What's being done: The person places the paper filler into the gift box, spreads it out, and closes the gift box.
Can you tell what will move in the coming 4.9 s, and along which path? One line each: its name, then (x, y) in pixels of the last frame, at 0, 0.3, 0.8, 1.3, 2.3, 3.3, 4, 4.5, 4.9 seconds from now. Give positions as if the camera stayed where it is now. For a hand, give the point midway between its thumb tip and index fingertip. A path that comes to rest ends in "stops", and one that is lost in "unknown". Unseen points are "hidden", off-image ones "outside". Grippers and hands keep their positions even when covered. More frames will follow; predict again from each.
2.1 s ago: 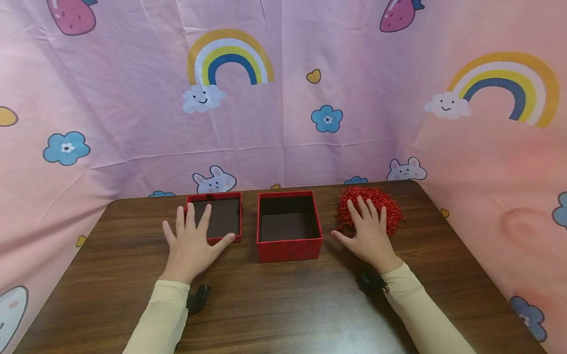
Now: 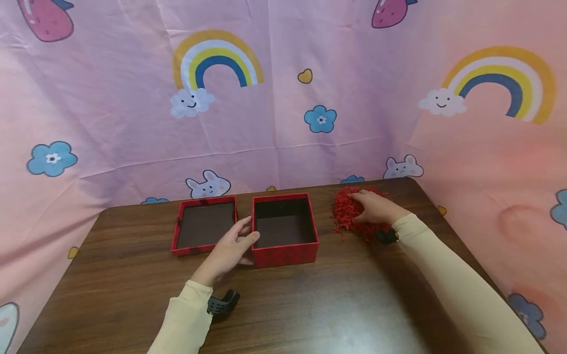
red shredded paper filler clump: (359, 208) (358, 208) (357, 209) (357, 212) (362, 206) (363, 198) (372, 186) (376, 166) (377, 147)
right hand: (341, 208) (341, 208) (337, 207) (338, 207) (345, 189) (350, 184) (359, 169) (361, 146) (361, 126)

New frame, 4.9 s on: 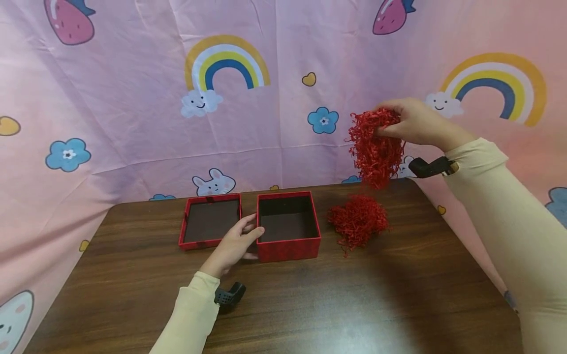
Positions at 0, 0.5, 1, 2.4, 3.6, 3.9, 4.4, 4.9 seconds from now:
red shredded paper filler clump: (377, 147) (364, 143) (321, 153) (287, 212) (275, 228) stops
right hand: (362, 127) (350, 121) (308, 132) (273, 199) (268, 237) (266, 231) (268, 233) (271, 228)

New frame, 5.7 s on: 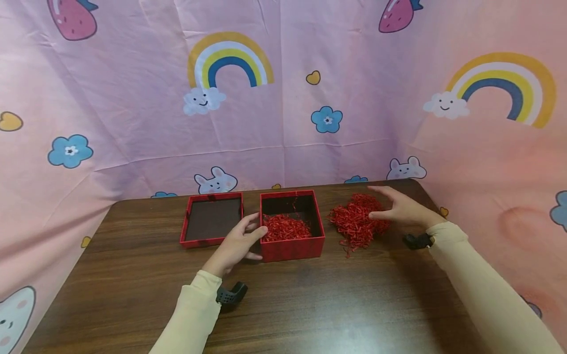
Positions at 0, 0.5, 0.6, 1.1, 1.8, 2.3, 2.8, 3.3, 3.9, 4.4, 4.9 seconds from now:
red shredded paper filler clump: (359, 219) (355, 220) (354, 220) (354, 220) (362, 202) (354, 184) (323, 171) (295, 183) (279, 218) (278, 217) (277, 223)
right hand: (359, 201) (351, 217) (351, 219) (353, 220) (360, 199) (354, 183) (325, 170) (298, 181) (278, 222) (272, 211) (275, 233)

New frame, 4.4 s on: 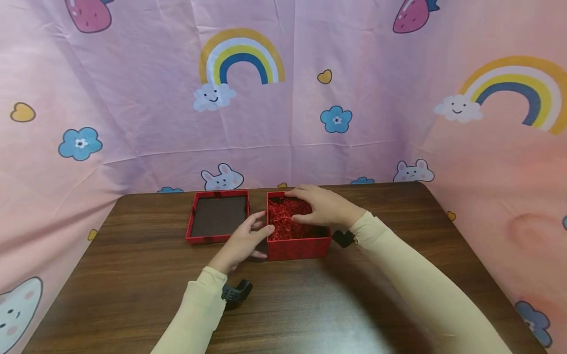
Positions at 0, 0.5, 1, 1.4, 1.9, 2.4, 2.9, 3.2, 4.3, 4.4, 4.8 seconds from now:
left hand: (262, 218) (262, 219) (261, 219) (262, 220) (262, 219) (263, 219) (263, 220) (262, 220) (262, 219) (262, 219) (237, 205)
right hand: (279, 209) (282, 232) (272, 222) (272, 235) (290, 205) (279, 226) (281, 221) (308, 194) (314, 211) stops

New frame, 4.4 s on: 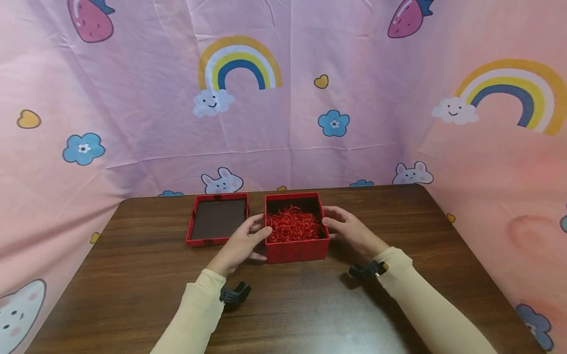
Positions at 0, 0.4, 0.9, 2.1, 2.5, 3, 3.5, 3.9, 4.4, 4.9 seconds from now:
red gift box lid with ribbon bow: (218, 219) (218, 219) (218, 219) (220, 220) (223, 221) (218, 215) (222, 199) (236, 191) (262, 181) (289, 181)
left hand: (260, 221) (236, 208) (169, 201) (185, 220) (187, 223) (182, 219) (184, 205) (196, 195) (221, 186) (247, 185)
right hand: (312, 214) (312, 215) (312, 216) (313, 217) (313, 217) (313, 218) (314, 218) (314, 219) (314, 217) (313, 183)

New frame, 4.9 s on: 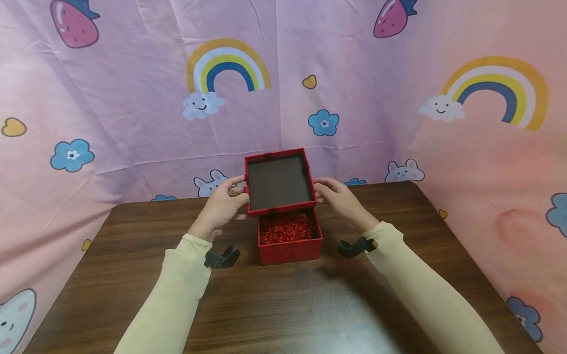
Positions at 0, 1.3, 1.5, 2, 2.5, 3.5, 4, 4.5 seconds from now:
red gift box lid with ribbon bow: (280, 182) (282, 191) (285, 195) (285, 202) (285, 209) (287, 219) stops
left hand: (239, 186) (241, 196) (247, 201) (248, 211) (249, 221) (254, 229) (251, 227) (252, 218)
right hand: (304, 183) (305, 192) (307, 194) (308, 206) (305, 214) (306, 223) (308, 219) (304, 211)

